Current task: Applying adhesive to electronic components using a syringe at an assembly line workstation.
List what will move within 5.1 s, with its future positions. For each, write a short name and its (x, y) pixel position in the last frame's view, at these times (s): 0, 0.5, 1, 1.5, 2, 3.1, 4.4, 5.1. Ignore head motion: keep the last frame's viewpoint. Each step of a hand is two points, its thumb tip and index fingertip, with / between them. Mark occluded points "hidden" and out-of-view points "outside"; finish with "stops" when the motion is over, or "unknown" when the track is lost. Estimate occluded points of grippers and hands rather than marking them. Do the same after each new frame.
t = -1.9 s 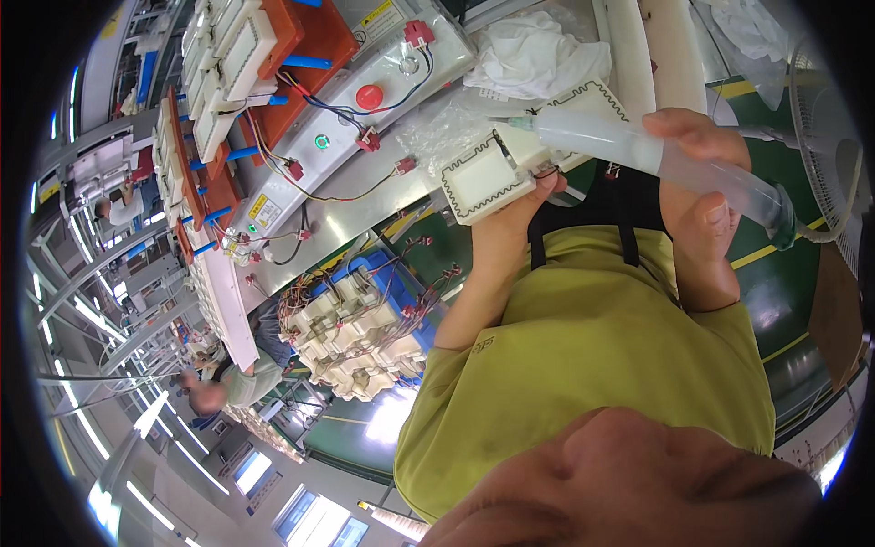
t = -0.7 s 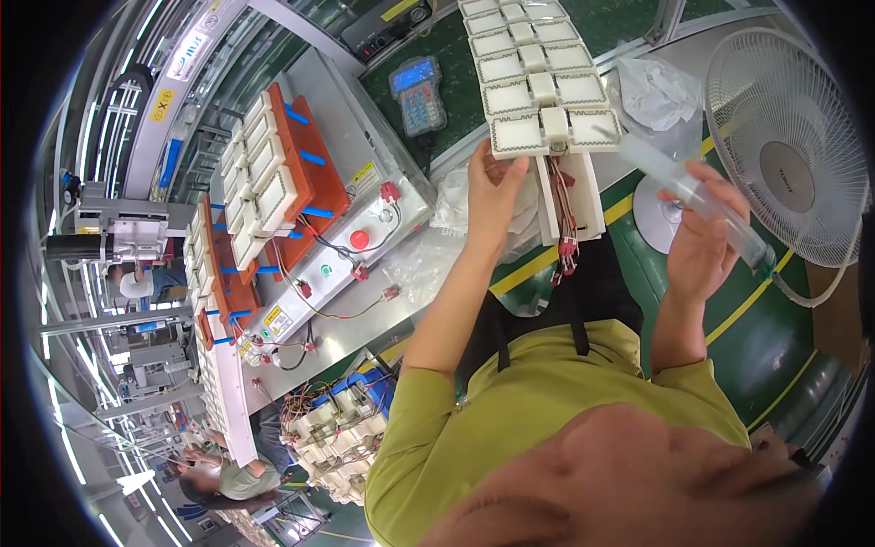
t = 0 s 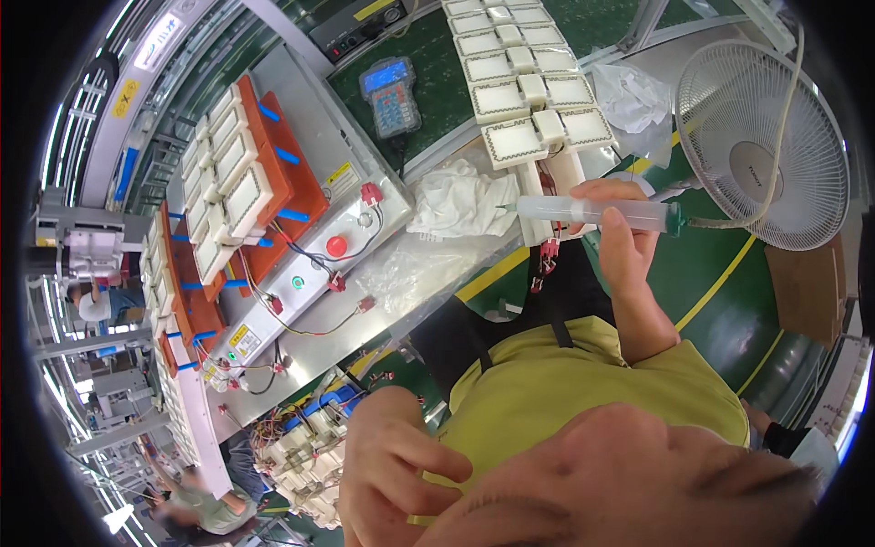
translucent adhesive syringe with green cap: (595, 212) (570, 208) (551, 217) (553, 203) (477, 233) (548, 231) (549, 285) (558, 255)
white two-panel electronic component: (161, 305) (161, 305) (167, 295) (151, 396) (424, 318) (416, 274) (440, 283) (449, 289)
left hand: outside (280, 466)/(294, 447) (173, 329)/(163, 330) (169, 432)/(162, 437) (368, 350)/(354, 355) (433, 292)/(423, 282) (458, 296)/(427, 268) (425, 309)/(450, 280)
right hand: (606, 210)/(593, 194) (586, 199)/(569, 186) (534, 211)/(520, 207) (527, 210)/(513, 197) (479, 248)/(467, 221) (584, 268)/(562, 213) (556, 287)/(545, 266) (587, 251)/(561, 231)

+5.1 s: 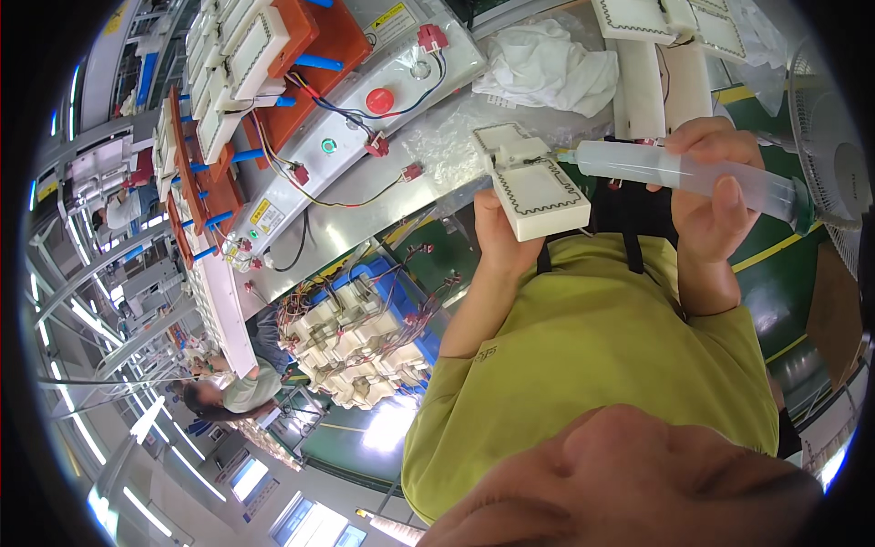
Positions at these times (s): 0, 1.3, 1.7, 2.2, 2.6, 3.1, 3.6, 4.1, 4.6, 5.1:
translucent adhesive syringe with green cap: (690, 172) (706, 152) (689, 183) (679, 182) (670, 177) (717, 261) (791, 319) (835, 337) (837, 317) (836, 319)
white two-panel electronic component: (524, 167) (519, 149) (513, 149) (511, 146) (508, 147) (479, 148) (495, 131) (498, 130) stops
left hand: (489, 185)/(526, 156) (537, 181)/(522, 159) (526, 178)/(495, 151) (521, 177)/(489, 154) (519, 178)/(487, 153) (495, 174)/(482, 161) (514, 162)/(485, 137) (518, 159)/(496, 137) (520, 161)/(499, 141) (523, 161)/(505, 142)
right hand: (729, 184)/(699, 143) (763, 181)/(727, 122) (716, 193)/(697, 156) (693, 189)/(681, 154) (679, 182)/(671, 149) (714, 282)/(718, 248) (793, 366)/(805, 322) (838, 370)/(848, 333) (843, 329)/(846, 305) (843, 334)/(847, 307)

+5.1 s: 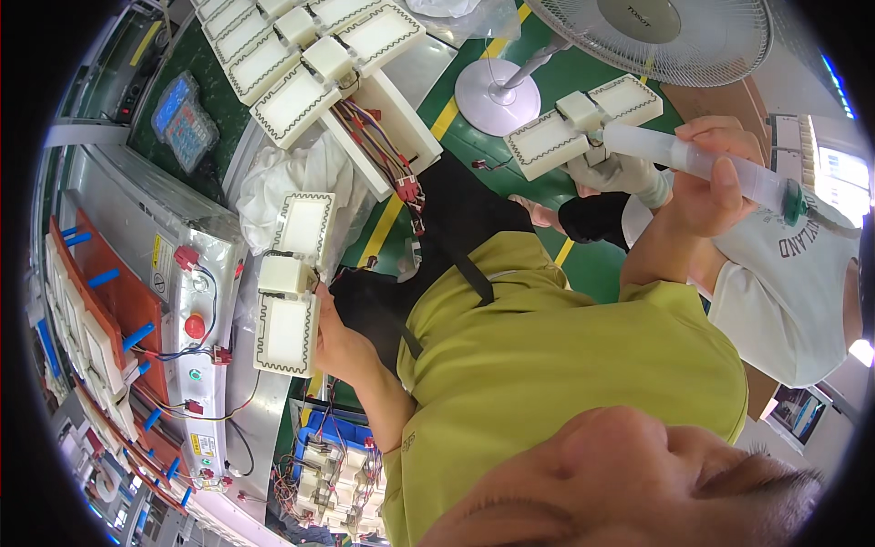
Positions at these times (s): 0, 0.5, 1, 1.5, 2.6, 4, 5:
translucent adhesive syringe with green cap: (703, 161) (706, 164) (710, 155) (712, 155) (724, 176) (431, 249) (409, 258)
white two-panel electronic component: (284, 276) (286, 275) (288, 275) (287, 275) (285, 275) (307, 266) (310, 283)
left hand: (319, 289)/(298, 284) (320, 289)/(301, 282) (319, 290)/(303, 283) (320, 289)/(302, 283) (320, 288)/(302, 281) (341, 289)/(323, 278) (335, 293)/(283, 308)
right hand: (722, 167)/(707, 137) (727, 173)/(711, 139) (737, 163)/(720, 127) (736, 157)/(719, 129) (746, 185)/(733, 150) (470, 251)/(432, 208) (418, 262)/(394, 233)

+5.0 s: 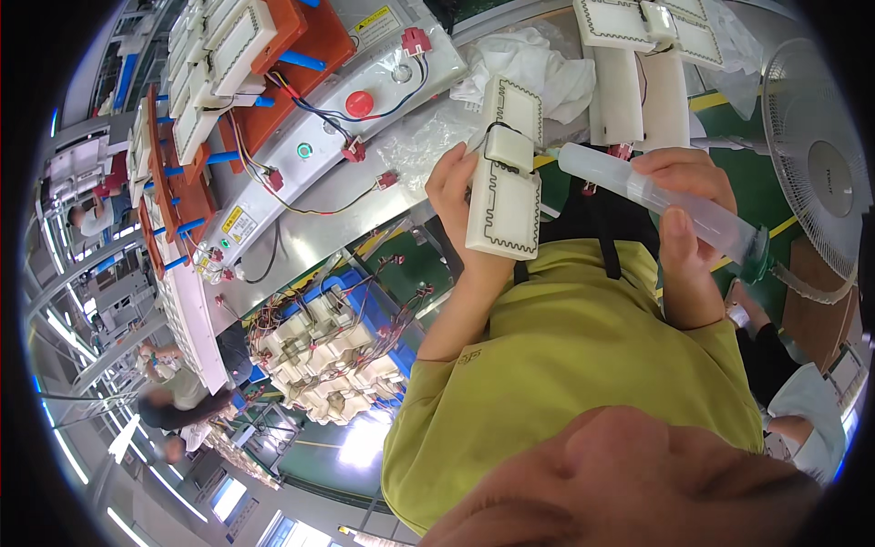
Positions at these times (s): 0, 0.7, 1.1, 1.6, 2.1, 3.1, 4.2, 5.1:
translucent adhesive syringe with green cap: (660, 200) (659, 205) (665, 205) (674, 196) (674, 194) (671, 192) (667, 176) (652, 194)
white two-panel electronic component: (509, 153) (502, 148) (499, 145) (492, 147) (492, 147) (500, 143) (503, 145) (529, 149)
left hand: (518, 179)/(468, 154) (520, 182)/(473, 152) (511, 181)/(483, 156) (501, 184)/(478, 166) (502, 182)/(483, 167) (515, 178)/(501, 161) (517, 183)/(503, 163) (528, 187)/(505, 151)
right hand: (666, 208)/(662, 175) (669, 215)/(666, 179) (674, 213)/(670, 180) (688, 203)/(680, 172) (686, 199)/(679, 168) (691, 199)/(678, 165) (706, 198)/(683, 161) (664, 196)/(657, 172)

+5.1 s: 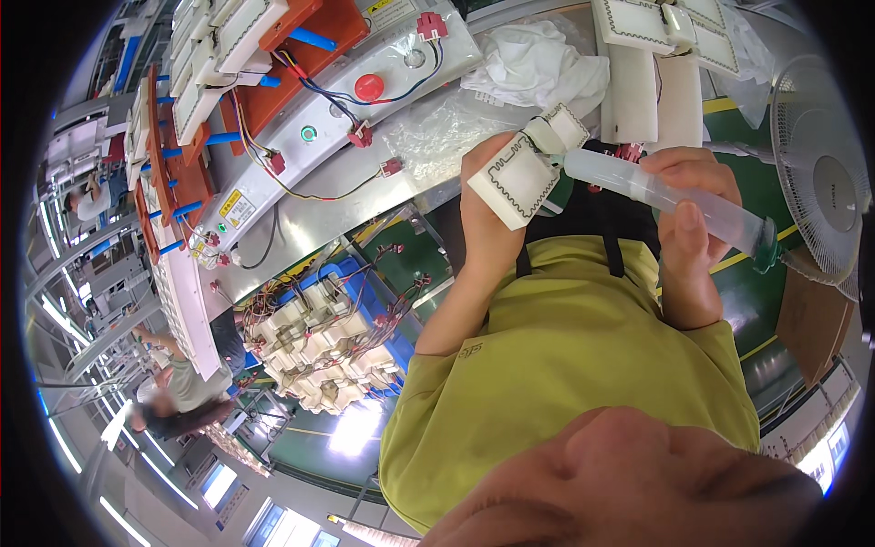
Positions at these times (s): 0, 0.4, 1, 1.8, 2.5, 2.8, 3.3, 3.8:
translucent adhesive syringe with green cap: (666, 197) (672, 199) (667, 199) (676, 223) (690, 221) stops
white two-panel electronic component: (540, 142) (542, 144) (539, 142) (540, 147) (529, 173) stops
left hand: (536, 180)/(517, 143) (538, 180)/(518, 143) (538, 183)/(517, 144) (536, 180)/(517, 145) (533, 173)/(490, 148) (534, 176)/(491, 155) (536, 176)/(488, 151) (535, 174)/(488, 148)
right hand: (677, 199)/(672, 175) (685, 203)/(676, 174) (681, 208)/(673, 175) (686, 236)/(681, 201) (729, 239)/(701, 200) (716, 236)/(693, 197) stops

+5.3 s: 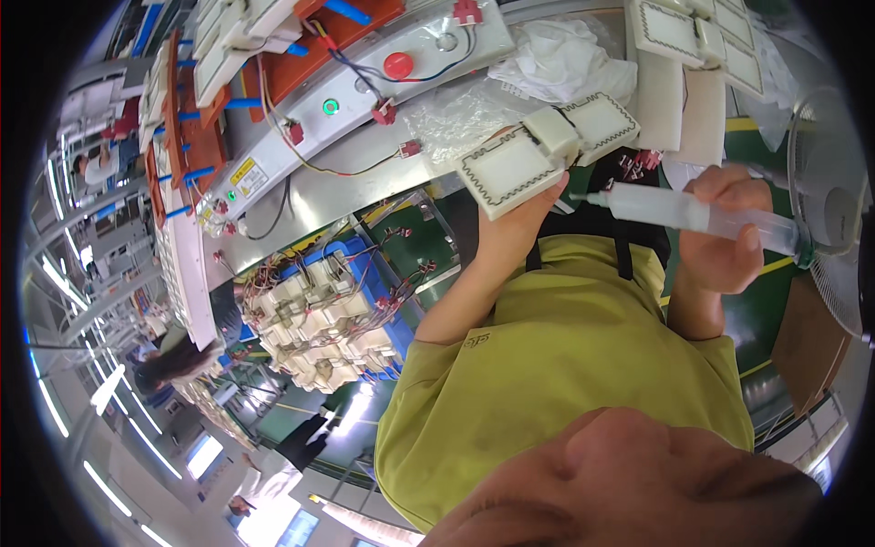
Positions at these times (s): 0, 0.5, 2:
translucent adhesive syringe with green cap: (703, 216) (719, 183) (792, 207)
white two-panel electronic component: (551, 137) (537, 154) (722, 197)
left hand: (551, 180)/(540, 158) (507, 178)/(542, 148) (666, 236)/(652, 144)
right hand: (754, 238)/(726, 187) (777, 218)/(749, 161) (806, 237)/(802, 195)

